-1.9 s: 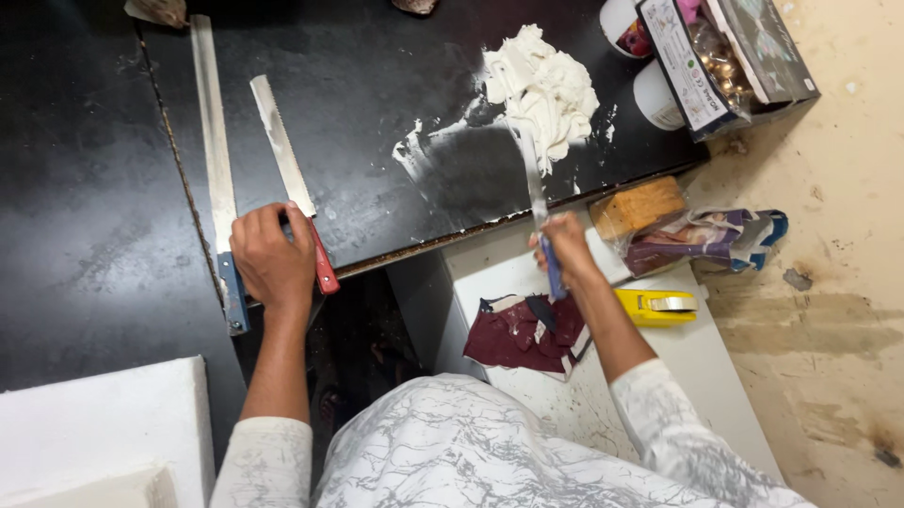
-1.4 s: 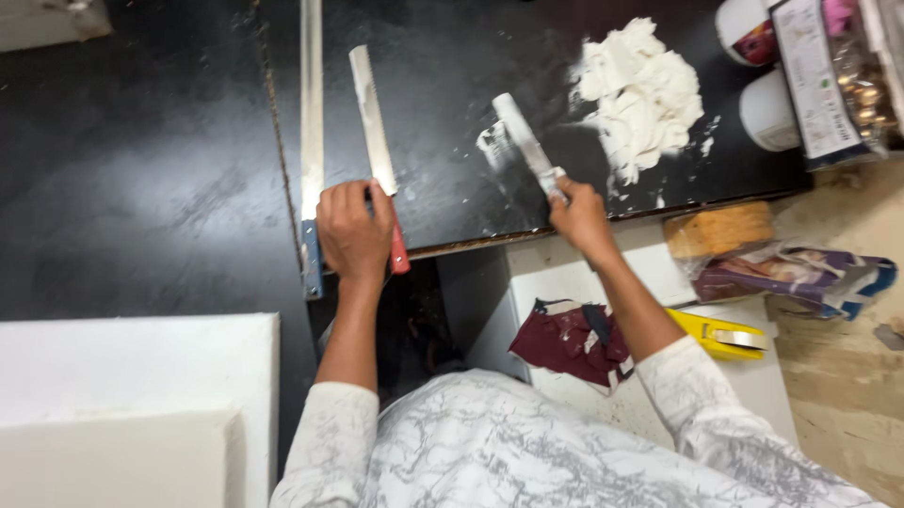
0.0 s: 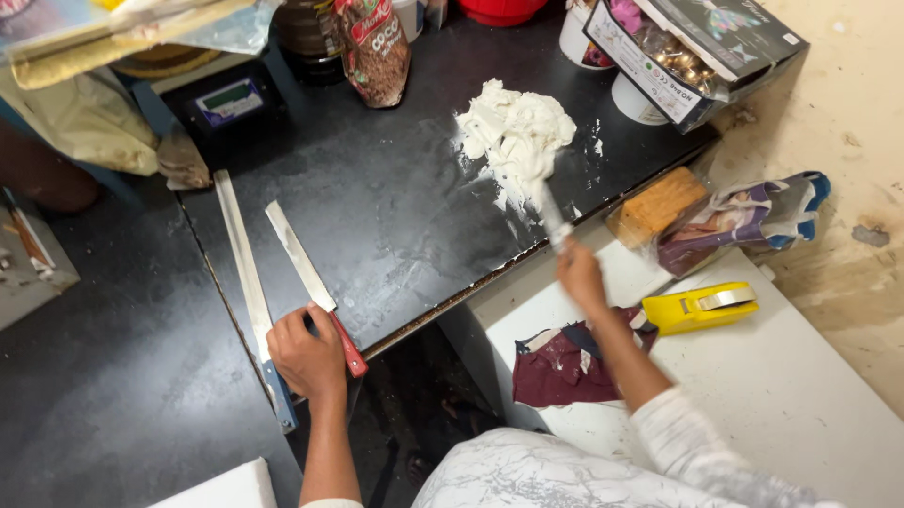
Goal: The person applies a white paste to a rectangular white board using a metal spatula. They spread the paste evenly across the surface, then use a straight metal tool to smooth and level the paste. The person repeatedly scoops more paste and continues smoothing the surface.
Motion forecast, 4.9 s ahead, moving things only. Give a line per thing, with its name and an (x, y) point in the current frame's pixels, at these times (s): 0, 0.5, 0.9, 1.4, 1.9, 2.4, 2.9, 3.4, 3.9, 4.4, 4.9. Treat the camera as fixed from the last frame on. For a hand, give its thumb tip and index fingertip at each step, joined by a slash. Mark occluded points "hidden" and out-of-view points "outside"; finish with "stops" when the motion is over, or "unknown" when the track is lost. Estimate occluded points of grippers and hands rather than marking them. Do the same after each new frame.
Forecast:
metal spatula with purple-blue handle: (555, 226) (581, 151) (572, 230) (550, 208) (614, 180) (542, 287) (485, 319) (545, 264) (529, 203) (535, 224) (546, 257)
left hand: (310, 305)/(307, 313) (316, 310)/(312, 316) (313, 320)/(310, 328) (309, 321)/(306, 328) (306, 320)/(304, 326) (305, 323)/(303, 331) (304, 320)/(303, 328) (301, 321)/(299, 328) (305, 320)/(305, 328) (303, 316)/(302, 326) (312, 318)/(312, 327)
right hand: (561, 252)/(564, 238) (597, 196)/(589, 187) (570, 248)/(574, 236) (557, 226)/(548, 207) (618, 203)/(623, 204) (547, 295)/(552, 283) (499, 344)/(500, 330) (537, 286)/(536, 264) (527, 222)/(528, 216) (561, 261)/(553, 242) (551, 279)/(553, 273)

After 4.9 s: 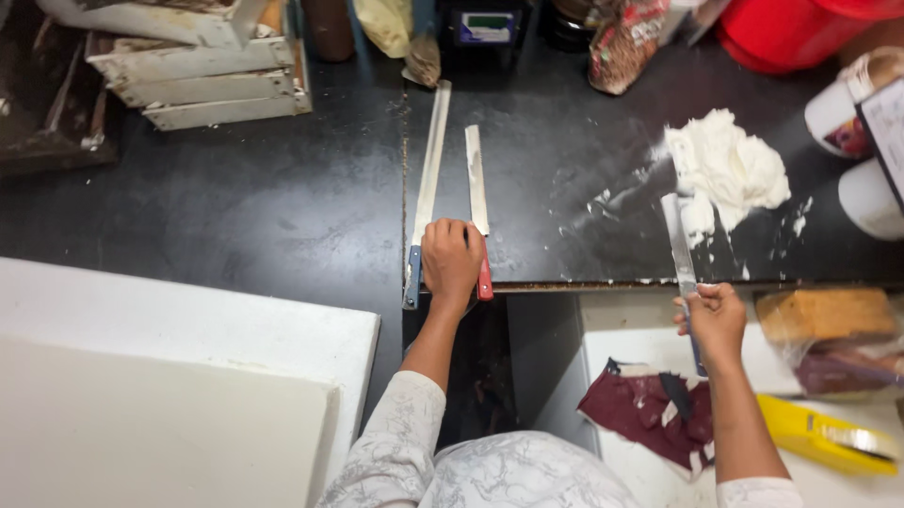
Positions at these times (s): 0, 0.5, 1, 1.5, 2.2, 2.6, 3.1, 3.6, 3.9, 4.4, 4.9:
metal spatula with purple-blue handle: (685, 279) (623, 233) (623, 233) (623, 233) (621, 227) (644, 271) (623, 289) (599, 303) (582, 300) (600, 282) (617, 285)
left hand: (469, 224)/(464, 231) (460, 220)/(455, 226) (455, 220)/(450, 226) (448, 224)/(443, 230) (443, 224)/(437, 229) (437, 229)/(435, 229) (454, 224)/(449, 228) (449, 226)/(445, 228) (444, 225)/(439, 229) (454, 222)/(449, 228) (456, 222)/(452, 228)
right hand: (684, 300)/(690, 295) (669, 234)/(658, 237) (745, 315)/(743, 310) (723, 251)/(785, 290) (628, 266)/(633, 226) (639, 309)/(644, 281) (613, 315)/(623, 298) (581, 314)/(592, 295) (561, 308)/(573, 288) (588, 304)/(596, 285) (605, 309)/(613, 289)

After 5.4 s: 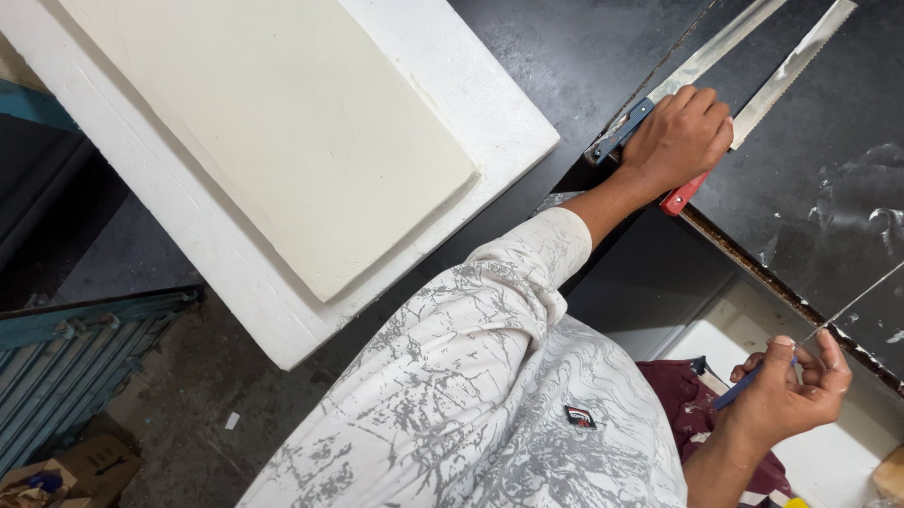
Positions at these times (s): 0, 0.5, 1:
metal spatula with purple-blue handle: (811, 337) (814, 325) (820, 320)

